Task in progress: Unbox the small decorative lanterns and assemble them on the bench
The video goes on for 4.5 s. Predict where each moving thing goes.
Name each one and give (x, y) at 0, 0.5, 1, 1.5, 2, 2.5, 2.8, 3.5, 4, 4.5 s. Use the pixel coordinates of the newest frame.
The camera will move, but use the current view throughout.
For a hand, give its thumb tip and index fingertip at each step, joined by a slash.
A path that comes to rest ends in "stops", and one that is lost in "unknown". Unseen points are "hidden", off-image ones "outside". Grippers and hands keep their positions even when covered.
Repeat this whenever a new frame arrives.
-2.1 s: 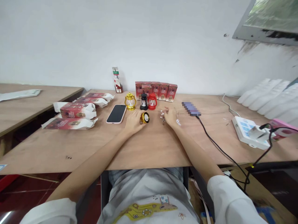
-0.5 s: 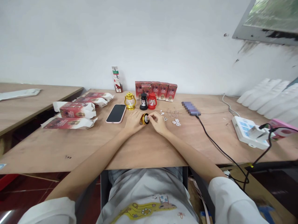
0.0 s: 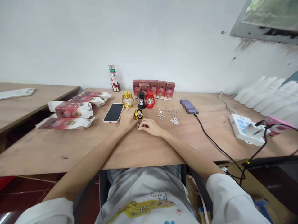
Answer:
gold mini lantern: (137, 114) (138, 115) (137, 114) (137, 114) (139, 117) (140, 119) (140, 120) (140, 118) (139, 114) (139, 118)
left hand: (139, 117)/(140, 111) (139, 116)/(139, 110) (140, 117)/(139, 110) (141, 117)/(140, 110) (144, 119)/(143, 113) (144, 121)/(145, 114) (145, 121)/(145, 115) (146, 120)/(145, 113) (141, 117)/(141, 110) (141, 117)/(146, 115)
right hand: (138, 127)/(142, 128) (134, 134)/(134, 131) (148, 127)/(143, 127) (166, 121)/(161, 122) (144, 118)/(143, 118) (143, 120)/(144, 121) (144, 121)/(144, 121) (144, 118)/(143, 119) (148, 120)/(146, 119) (145, 122)/(141, 122)

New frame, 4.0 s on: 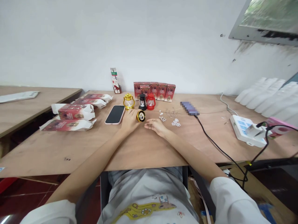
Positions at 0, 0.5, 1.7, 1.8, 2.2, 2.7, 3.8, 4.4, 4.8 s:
gold mini lantern: (140, 116) (140, 120) (128, 109) (127, 108) (125, 107) (131, 109) (126, 105) stops
red printed lantern box: (145, 91) (145, 91) (145, 91) (145, 91) (145, 91) (145, 91) (143, 93) (162, 95) (153, 100)
left hand: (141, 119)/(142, 112) (142, 118)/(147, 116) (135, 112)/(141, 108) (135, 113)/(141, 109) (132, 114)/(138, 113) (138, 121)/(140, 120) (140, 123)/(139, 120) (146, 122)/(146, 116) (146, 118)/(144, 114)
right hand: (148, 122)/(147, 121) (146, 124)/(142, 124) (168, 111)/(163, 112) (168, 111)/(162, 112) (164, 113)/(160, 113) (154, 119)/(151, 116) (138, 87)/(147, 82) (158, 88)/(163, 81) (153, 93)/(157, 87)

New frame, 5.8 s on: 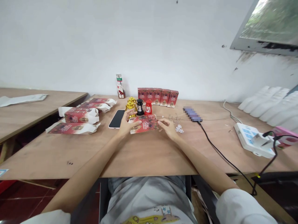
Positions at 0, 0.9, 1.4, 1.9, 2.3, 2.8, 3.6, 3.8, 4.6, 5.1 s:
red printed lantern box: (144, 124) (143, 128) (141, 124) (141, 124) (141, 127) (142, 127) (139, 123) (140, 124) (137, 110) (139, 114)
bronze mini lantern: hidden hidden hidden hidden hidden hidden (162, 118) (171, 120) (163, 126) (164, 124)
left hand: (141, 121)/(134, 111) (143, 124)/(140, 117) (138, 120)/(137, 115) (138, 119)/(137, 116) (140, 121)/(139, 117) (140, 122)/(139, 117) (137, 118)/(137, 118) (138, 120)/(137, 120) (130, 110)/(140, 115) (140, 118)/(144, 116)
right hand: (158, 122)/(157, 122) (157, 130)/(158, 121) (159, 127)/(155, 127) (153, 128)/(153, 125) (153, 128)/(152, 126) (153, 128)/(154, 129) (173, 112)/(173, 115) (178, 110)/(178, 113) (168, 116)/(167, 117) (150, 129)/(151, 124)

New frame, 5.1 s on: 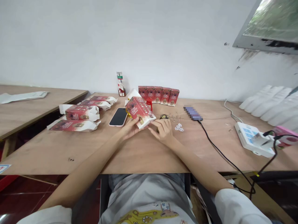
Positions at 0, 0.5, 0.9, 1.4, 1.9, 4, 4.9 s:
red printed lantern box: (140, 112) (141, 113) (139, 112) (138, 111) (139, 112) (96, 98) (96, 98)
bronze mini lantern: (163, 121) (163, 121) (163, 121) (163, 121) (163, 121) (164, 121) (147, 119)
right hand: (151, 127)/(151, 123) (151, 129)/(152, 130) (150, 132)/(150, 134) (148, 135)/(145, 129) (150, 133)/(147, 134) (159, 125)/(158, 114) (158, 123)/(157, 125)

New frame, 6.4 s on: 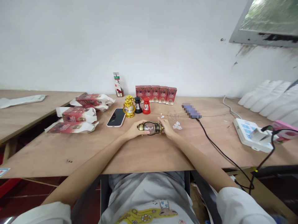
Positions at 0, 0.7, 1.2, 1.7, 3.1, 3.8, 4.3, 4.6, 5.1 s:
bronze mini lantern: (150, 128) (143, 120) (140, 118) (138, 117) (144, 127) stops
left hand: (150, 133)/(151, 124) (146, 123)/(142, 116) (143, 123)/(136, 113) (144, 121)/(133, 107) (143, 129)/(146, 123) (142, 130)/(145, 125) stops
right hand: (157, 116)/(162, 123) (160, 113)/(165, 122) (177, 110)/(176, 112) (171, 115)/(170, 113) (145, 129)/(147, 129) (145, 130)/(146, 131) (146, 129)/(147, 130) (149, 127)/(148, 128) (148, 127)/(148, 128)

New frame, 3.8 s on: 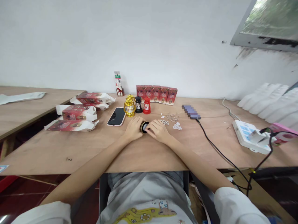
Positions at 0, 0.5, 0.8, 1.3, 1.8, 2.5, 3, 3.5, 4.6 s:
right hand: (146, 129)/(147, 130) (146, 129)/(147, 130) (149, 127)/(148, 128) (149, 127)/(149, 128) (146, 128)/(146, 130) (147, 125)/(147, 127) (147, 125)/(147, 127) (147, 124)/(148, 127) (167, 116)/(168, 118)

